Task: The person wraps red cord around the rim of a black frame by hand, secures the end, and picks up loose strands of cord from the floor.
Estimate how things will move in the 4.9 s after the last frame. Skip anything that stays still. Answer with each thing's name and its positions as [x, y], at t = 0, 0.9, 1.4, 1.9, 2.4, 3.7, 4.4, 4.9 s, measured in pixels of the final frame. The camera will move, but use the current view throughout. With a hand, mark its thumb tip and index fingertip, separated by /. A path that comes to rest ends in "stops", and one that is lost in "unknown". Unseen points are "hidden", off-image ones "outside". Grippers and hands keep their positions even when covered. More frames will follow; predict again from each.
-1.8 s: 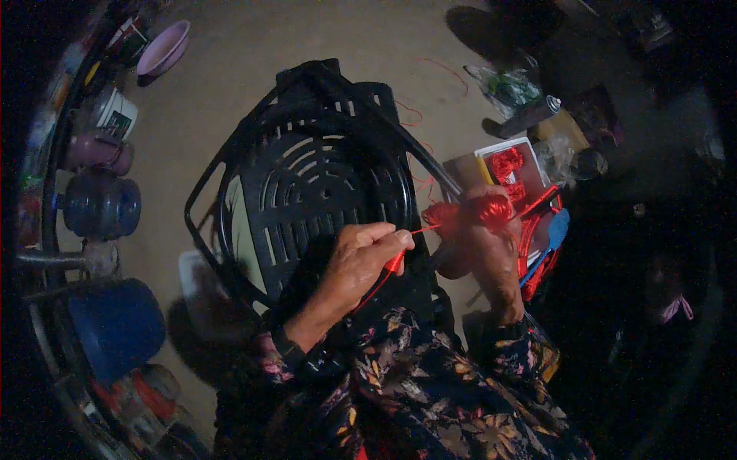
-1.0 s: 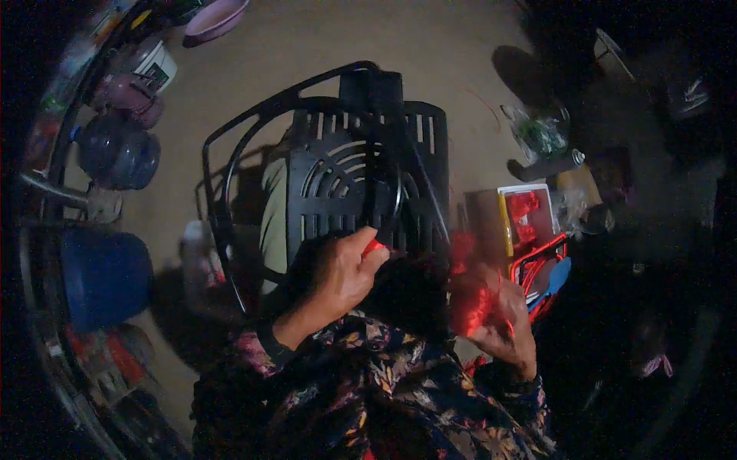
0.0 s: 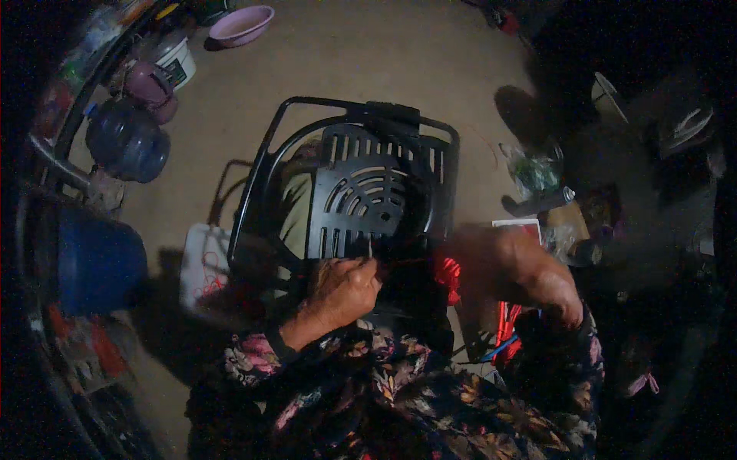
black metal frame with inner ring: [343, 195] [362, 205] [372, 211] [379, 222] [366, 210] [350, 195] stops
large bundle of red cord: hidden [413, 227] [444, 167] [479, 61] [380, 212] [386, 235] stops
left hand: [374, 277]/[374, 275] [397, 307]/[380, 306] [397, 311]/[381, 309] [396, 322]/[382, 319] [398, 318]/[385, 314] [377, 283]/[371, 275] [396, 270]/[382, 272] [397, 272]/[384, 273]
right hand: [478, 258]/[463, 233] [388, 224]/[372, 204] [471, 83]/[440, 95] [481, 56]/[466, 48] [391, 232]/[359, 213] [422, 281]/[396, 281] [370, 264]/[351, 262] [371, 256]/[357, 246]

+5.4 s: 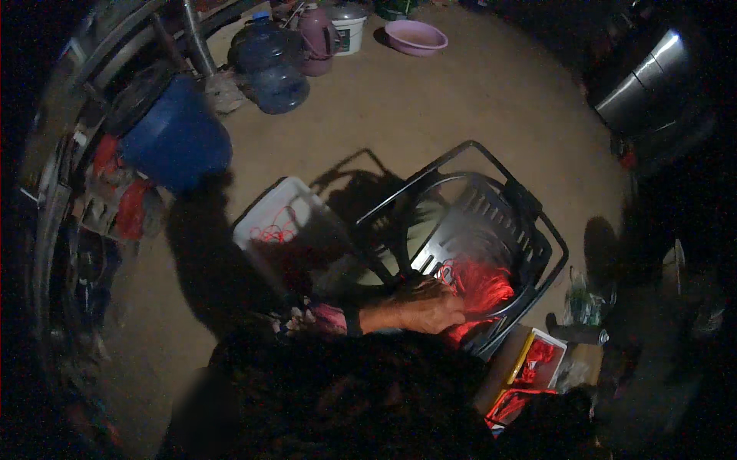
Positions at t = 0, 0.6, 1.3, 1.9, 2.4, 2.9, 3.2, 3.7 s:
black metal frame with inner ring: [463, 244] [463, 220] [452, 213] [444, 206] [464, 223] [461, 220] [462, 216] [463, 214]
left hand: [458, 320]/[451, 320] [434, 295]/[431, 289] [411, 273]/[401, 269] [392, 257]/[380, 251] [422, 265]/[408, 259] [420, 247]/[406, 244] [419, 243]/[405, 243] [417, 238]/[402, 239]
right hand: [481, 270]/[484, 259] [605, 363]/[600, 366] [473, 364]/[467, 365] [476, 361]/[471, 360] [476, 384]/[471, 381] [478, 394]/[472, 391] [470, 382]/[464, 380] [512, 420]/[511, 418]

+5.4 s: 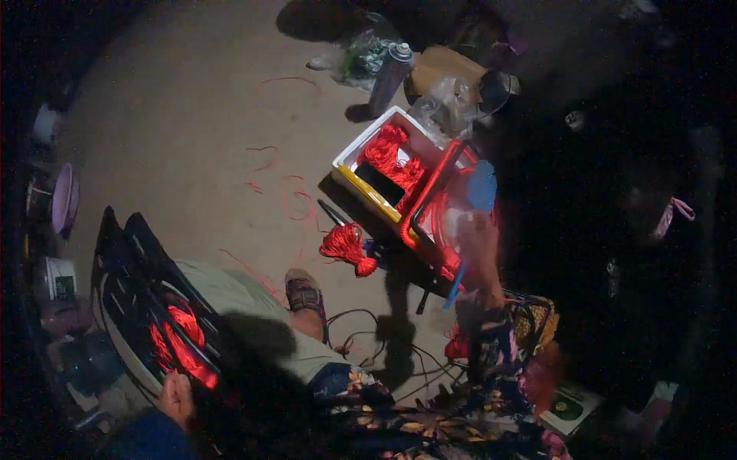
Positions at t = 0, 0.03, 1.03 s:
black metal frame with inner ring: [144, 313] [142, 313] [139, 337]
left hand: [178, 377]/[184, 379] [178, 377]/[184, 377] [194, 385]/[193, 380]
right hand: [463, 220]/[464, 220] [455, 223]/[456, 221] outside/[114, 426]

